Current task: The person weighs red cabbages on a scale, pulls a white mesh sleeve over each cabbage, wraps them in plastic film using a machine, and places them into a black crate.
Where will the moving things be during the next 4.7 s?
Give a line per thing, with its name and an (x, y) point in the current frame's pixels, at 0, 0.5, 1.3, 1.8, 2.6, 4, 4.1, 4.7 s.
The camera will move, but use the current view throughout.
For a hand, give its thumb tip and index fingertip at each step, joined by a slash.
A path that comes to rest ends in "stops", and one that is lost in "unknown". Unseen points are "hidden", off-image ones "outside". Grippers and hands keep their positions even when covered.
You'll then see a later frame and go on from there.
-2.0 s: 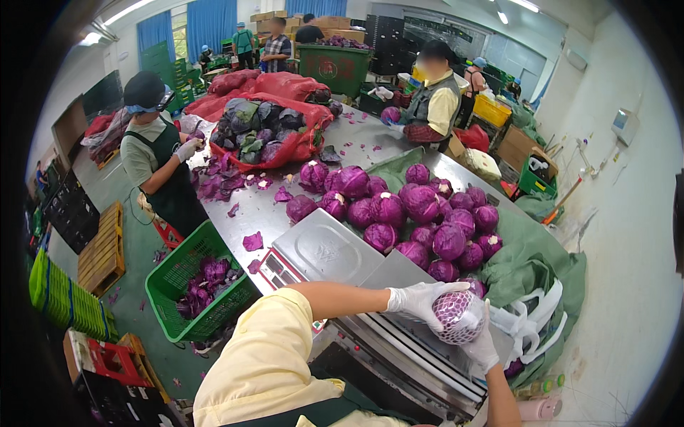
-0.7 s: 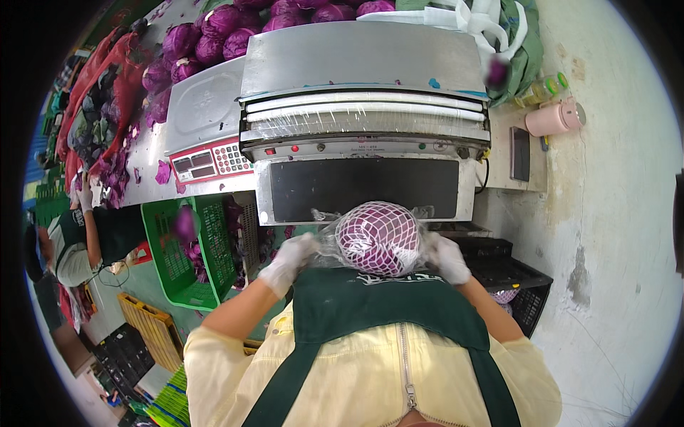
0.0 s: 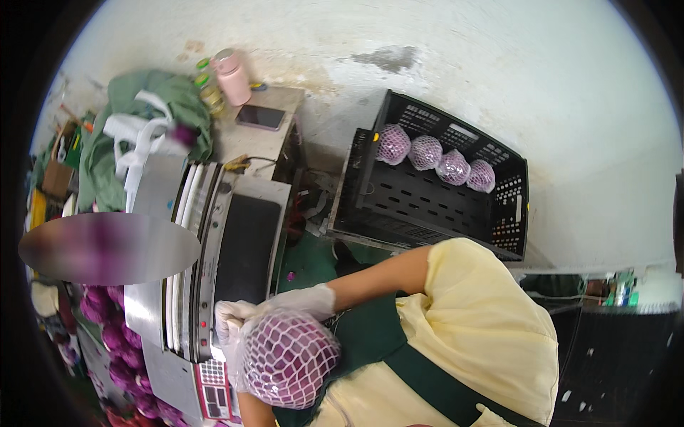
red cabbage in white mesh: (289, 358) (430, 203) hidden hidden hidden hidden hidden hidden
red cabbage: (112, 343) (112, 343) (112, 343) (112, 343) (126, 356) (150, 383) stops
white mesh sleeve: hidden hidden hidden hidden hidden (77, 276) (94, 300) (199, 331)
clear plastic film: (286, 355) (430, 203) hidden hidden hidden hidden hidden hidden
left hand: (246, 304)/(253, 296) (314, 201)/(315, 189) (266, 252)/(273, 241) (144, 358)/(128, 379) (136, 351)/(108, 353) (154, 388)/(142, 393) (148, 383)/(136, 389) (169, 363)/(161, 360)
right hand: (260, 315)/(248, 329) (454, 188)/(432, 187) (425, 143)/(426, 125) (286, 156)/(286, 156) (298, 154)/(297, 154) (74, 256)/(77, 246) (89, 281)/(89, 271) (184, 338)/(188, 337)

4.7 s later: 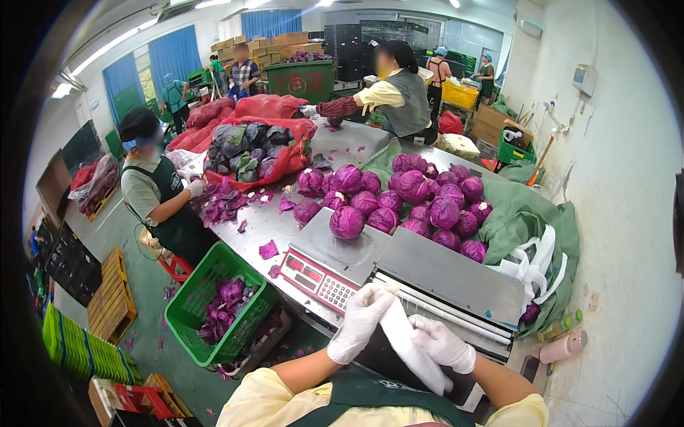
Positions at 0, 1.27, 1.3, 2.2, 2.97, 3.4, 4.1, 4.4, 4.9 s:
red cabbage: (346, 222) (346, 222) (346, 222) (326, 324) (451, 327) (457, 276) stops
white mesh sleeve: (408, 342) (348, 203) (351, 211) (336, 336) (447, 328) (457, 283) stops
clear plastic film: hidden hidden hidden hidden hidden hidden (436, 319) (442, 319) (477, 271)
left hand: (387, 295)/(388, 284) (322, 196)/(317, 202) (324, 203)/(319, 209) (324, 286)/(352, 302) (397, 289)/(408, 284) (454, 245)/(448, 244) (394, 281)/(409, 271) (398, 296)/(410, 293) (442, 269)/(448, 236)
right hand: (409, 328)/(402, 324) (368, 199)/(373, 202) (367, 204)/(374, 205) (360, 328)/(349, 338) (474, 306)/(456, 296) (481, 260)/(474, 257) (496, 314)/(496, 298) (488, 336)/(483, 332) (531, 280)/(529, 271)

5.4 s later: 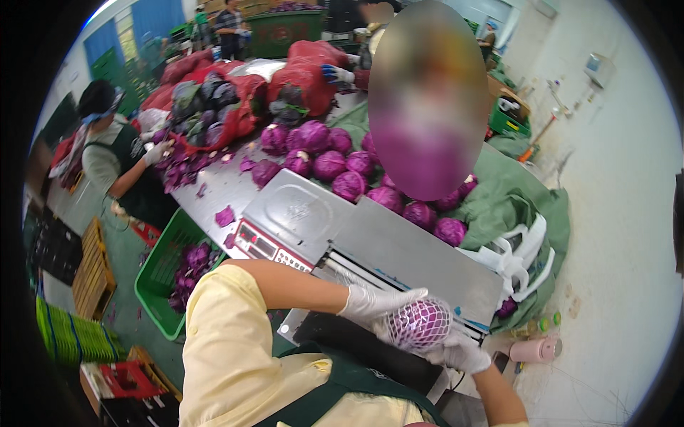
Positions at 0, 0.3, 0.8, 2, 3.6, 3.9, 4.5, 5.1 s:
red cabbage: (418, 325) (391, 359) (391, 370) (323, 397) hidden hidden hidden hidden
white mesh sleeve: (418, 325) (391, 358) (391, 369) (322, 395) hidden hidden hidden hidden
clear plastic film: (415, 318) (379, 345) (388, 369) (323, 397) hidden hidden hidden hidden
left hand: (425, 296)/(420, 322) (389, 336)/(399, 361) (343, 337)/(345, 350) (345, 350)/(362, 360) (326, 151)/(305, 117) (331, 140)/(316, 117) (309, 123)/(289, 110) (325, 132)/(310, 118)
right hand: (443, 338)/(426, 327) (413, 370)/(394, 371) (440, 389)/(424, 394) (367, 374)/(359, 366) (458, 383)/(462, 386) (458, 390)/(460, 394) (455, 387)/(455, 389) (450, 389)/(452, 392)

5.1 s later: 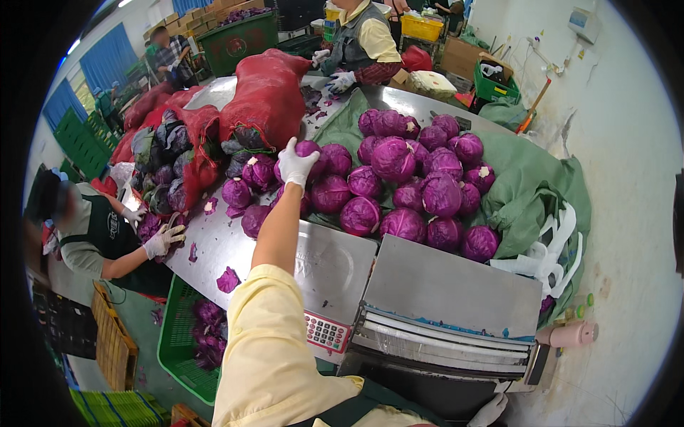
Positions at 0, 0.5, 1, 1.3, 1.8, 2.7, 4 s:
red cabbage: (306, 159) (318, 259) (304, 256) (320, 261) stops
white mesh sleeve: hidden hidden hidden (531, 265) (494, 380) (459, 411) (324, 233)
left hand: (315, 155)/(292, 141) (318, 254)/(294, 235) (299, 256)/(276, 233) (297, 294)/(287, 274) (476, 386)/(470, 375) (417, 377)/(417, 365) (289, 240)/(285, 239)
right hand: (500, 392)/(502, 392) (500, 392)/(500, 390) (548, 295)/(554, 289) (552, 257)/(554, 250) (518, 384)/(521, 363) (456, 377)/(438, 372) (362, 208)/(366, 218)

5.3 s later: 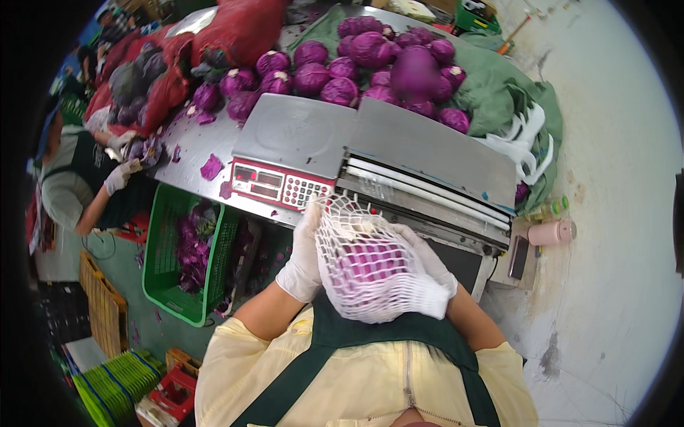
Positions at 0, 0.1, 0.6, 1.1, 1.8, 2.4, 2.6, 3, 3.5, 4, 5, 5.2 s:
red cabbage: (371, 273) (398, 273) (455, 203) (410, 163) (405, 164) (454, 151) (451, 142) (446, 164) (438, 154) (438, 154) (429, 266) (425, 267)
white mesh sleeve: (374, 269) (394, 267) (442, 203) (400, 163) (419, 163) (445, 153) (444, 149) (442, 168) (438, 156) (438, 156) (429, 266) (425, 267)
clear plastic film: hidden hidden hidden hidden hidden hidden hidden hidden (430, 205) (434, 195) (428, 244) (427, 253)
left hand: (311, 194)/(357, 201) (335, 206)/(362, 204) (434, 173)/(448, 168) (440, 170)/(443, 146) (425, 180)/(428, 155) (415, 115)/(416, 110) (448, 126)/(441, 123) (439, 138)/(433, 141) (354, 179)/(377, 165) (367, 164)/(369, 172) (423, 231)/(431, 253) (400, 265)/(398, 264)
right hand: (397, 231)/(378, 232) (421, 232)/(390, 235) (490, 187)/(477, 176) (495, 159)/(488, 166) (498, 153)/(495, 157) (489, 153)/(468, 135) (473, 132)/(467, 123) (467, 143)/(451, 141) (497, 216)/(490, 193) (503, 216)/(504, 217) (457, 278)/(442, 276) (449, 283)/(436, 281)

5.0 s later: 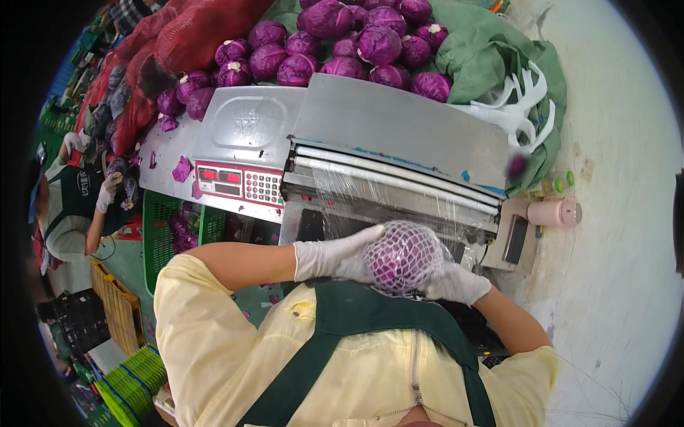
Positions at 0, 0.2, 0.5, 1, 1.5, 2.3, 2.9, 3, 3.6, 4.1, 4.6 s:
red cabbage: (403, 256) (400, 256) (401, 252) (387, 286) (379, 304) (407, 320) (436, 419) (424, 424) (436, 365) hidden hidden
white mesh sleeve: (403, 256) (400, 256) (401, 252) (387, 286) (380, 304) (407, 320) (436, 419) (423, 423) (436, 365) hidden hidden
clear plastic film: (398, 235) (398, 244) (395, 254) (384, 288) (370, 315) (393, 329) (438, 422) (426, 425) (439, 368) hidden hidden
left hand: (384, 225)/(401, 246) (359, 264)/(363, 258) (328, 239)/(336, 253) (346, 279)/(348, 285) (384, 282)/(401, 292) (336, 305)/(385, 288) (437, 329)/(435, 324) (443, 334)/(441, 331) (440, 327)/(437, 324) (301, 237)/(312, 220) (210, 93)/(188, 99)
right hand: (432, 272)/(417, 268) (425, 275)/(413, 271) (443, 290)/(434, 283) (408, 297)/(410, 299) (362, 276)/(366, 268) (438, 331)/(430, 295) outside/(444, 424) outside (450, 377)/(454, 373) (482, 272)/(494, 265) (484, 275)/(476, 269)

